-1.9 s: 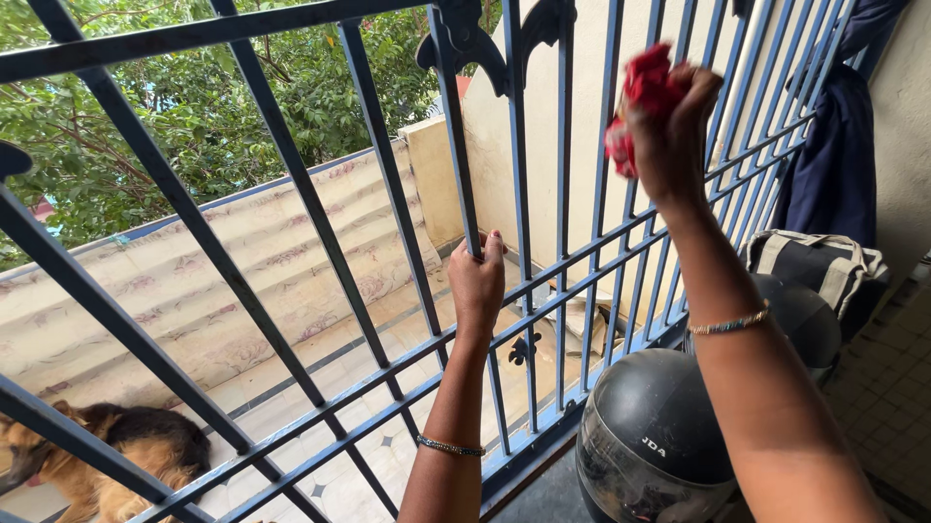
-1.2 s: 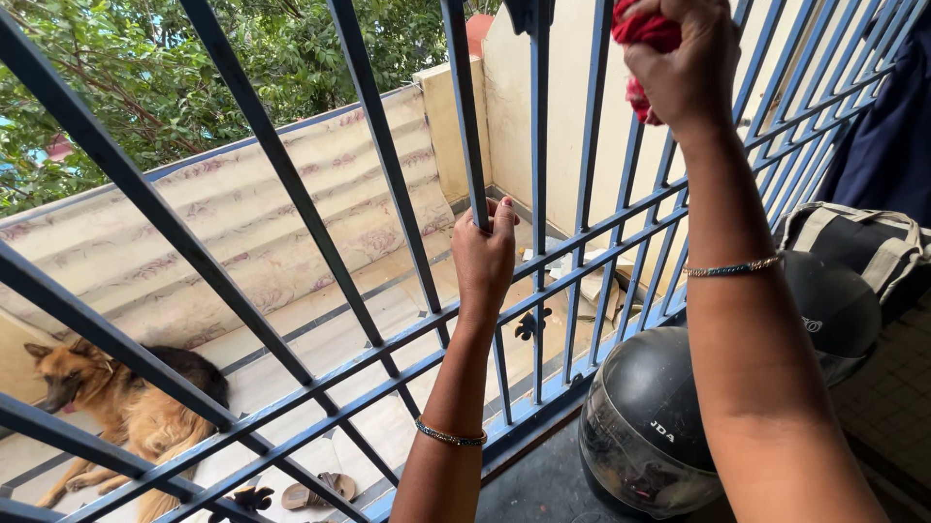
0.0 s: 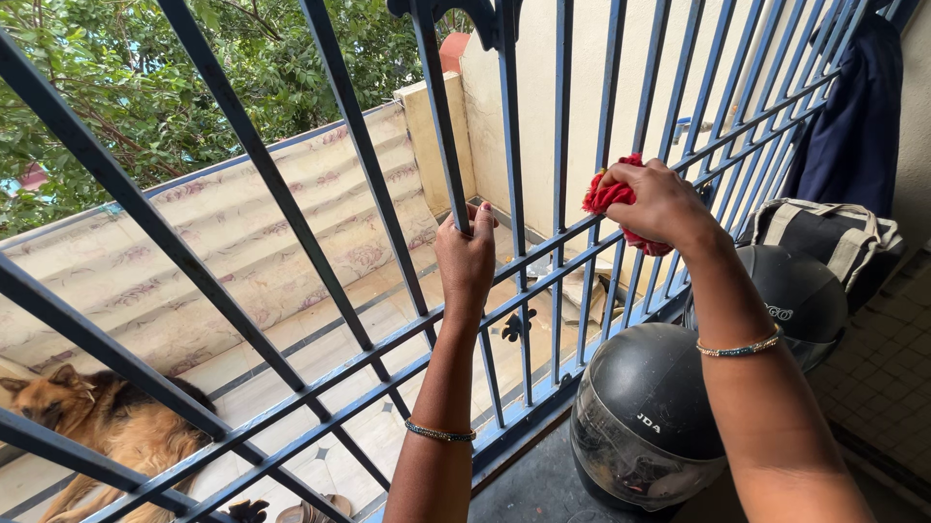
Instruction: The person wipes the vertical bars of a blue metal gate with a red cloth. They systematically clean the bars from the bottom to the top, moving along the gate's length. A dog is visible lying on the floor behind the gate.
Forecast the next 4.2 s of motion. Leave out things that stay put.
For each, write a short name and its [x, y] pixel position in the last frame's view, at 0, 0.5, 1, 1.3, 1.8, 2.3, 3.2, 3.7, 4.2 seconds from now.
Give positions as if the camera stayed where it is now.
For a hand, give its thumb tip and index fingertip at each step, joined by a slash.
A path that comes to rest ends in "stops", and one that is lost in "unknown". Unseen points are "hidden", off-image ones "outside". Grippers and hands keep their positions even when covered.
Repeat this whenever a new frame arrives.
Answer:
red cloth: [620, 198] [624, 194] [631, 202] [593, 222] [588, 232] [643, 227] [611, 242] [603, 236] [573, 253]
right hand: [606, 215]/[608, 182] [617, 214]/[614, 188] [616, 210]/[630, 187] [581, 236]/[588, 209] [576, 248]/[582, 223] [635, 236]/[644, 215] [596, 252]/[609, 237] [594, 251]/[604, 240] [566, 268]/[576, 257]

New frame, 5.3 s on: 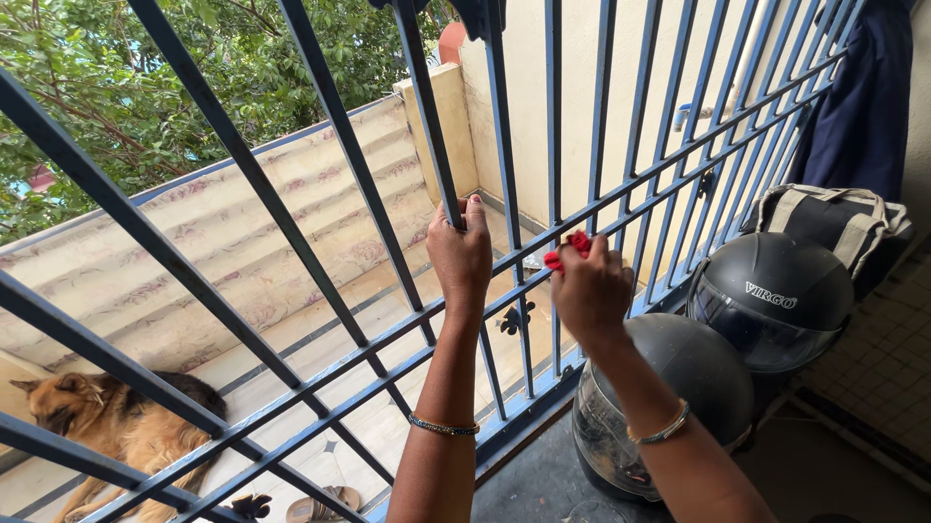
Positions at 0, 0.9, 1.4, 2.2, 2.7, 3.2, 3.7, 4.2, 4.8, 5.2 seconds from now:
red cloth: [567, 250] [504, 286] [503, 286] [481, 308] [469, 320] [444, 341] [393, 438] [394, 449] [449, 484] [391, 481]
left hand: [474, 199]/[481, 218] [470, 206]/[461, 204] [371, 352]/[359, 348] [302, 388]/[286, 391] [321, 390]/[287, 385] [315, 402]/[287, 381] [322, 454]/[302, 438] [348, 480]/[341, 471] [437, 484]/[420, 467] [402, 452]/[367, 432]
right hand: [557, 268]/[566, 256] [490, 313]/[495, 286] [494, 310]/[500, 277] [466, 328]/[483, 307] [458, 335]/[474, 318] [427, 357]/[439, 334] [398, 400]/[377, 390] [451, 399]/[432, 398] [464, 389]/[463, 381] [448, 359]/[451, 348]

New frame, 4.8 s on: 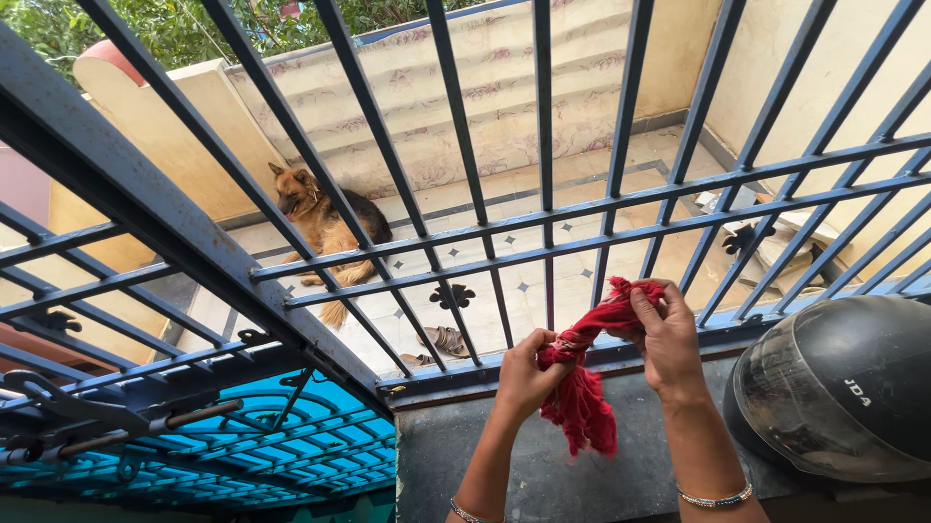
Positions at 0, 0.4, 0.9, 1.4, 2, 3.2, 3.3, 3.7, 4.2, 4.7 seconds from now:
red cloth: [585, 363] [549, 329] [597, 252] [575, 264] [504, 261] [465, 302] [465, 285] [480, 308] [454, 315] [419, 304]
left hand: [573, 358]/[561, 340] [567, 311]/[542, 283] [595, 257]/[583, 215] [574, 266]/[584, 234] [551, 278]/[525, 247] [473, 299]/[469, 270] [484, 289]/[472, 255] [484, 269]/[478, 245] [458, 303]/[460, 280] [424, 295]/[415, 265]
right hand: [634, 291]/[634, 284] [641, 252]/[649, 243] [617, 236]/[603, 230] [613, 230]/[604, 218] [575, 228]/[599, 215] [527, 277]/[511, 253] [520, 269]/[508, 246] [513, 261]/[506, 256] [520, 263]/[507, 255] [513, 272]/[504, 254]

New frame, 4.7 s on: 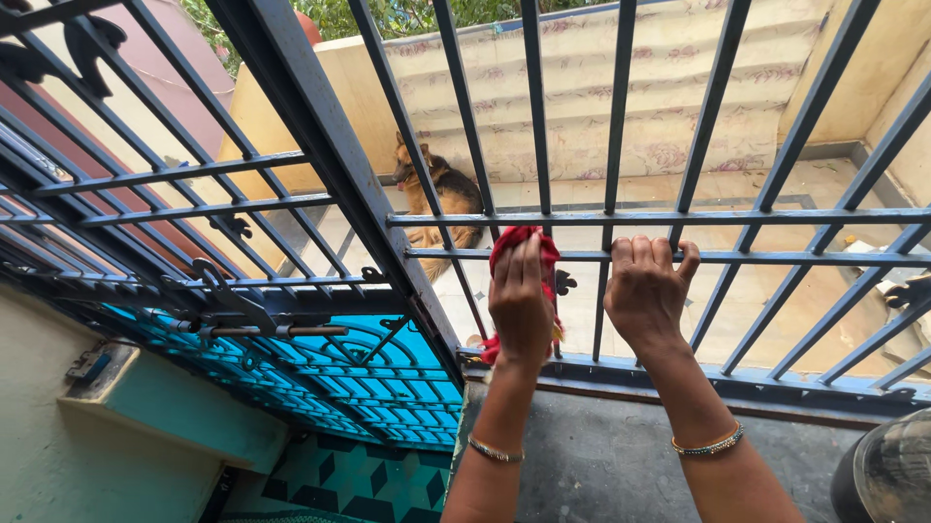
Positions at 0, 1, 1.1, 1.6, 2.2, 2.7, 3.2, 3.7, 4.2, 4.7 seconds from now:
red cloth: [527, 273] [480, 280] [481, 284] [471, 293] [438, 270] [480, 328] [478, 301] [492, 328] [497, 347] [504, 383]
left hand: [533, 267]/[533, 237] [482, 269]/[480, 233] [481, 255]/[483, 228] [473, 292]/[465, 253] [442, 266]/[431, 232] [459, 292]/[452, 271] [467, 252]/[455, 238] [483, 295]/[468, 286] [490, 337]/[469, 325] [489, 391]/[489, 366]
right hand: [625, 268]/[621, 248] [632, 271]/[625, 253] [633, 270]/[626, 254] [637, 273]/[628, 256] [640, 269]/[636, 260] stops

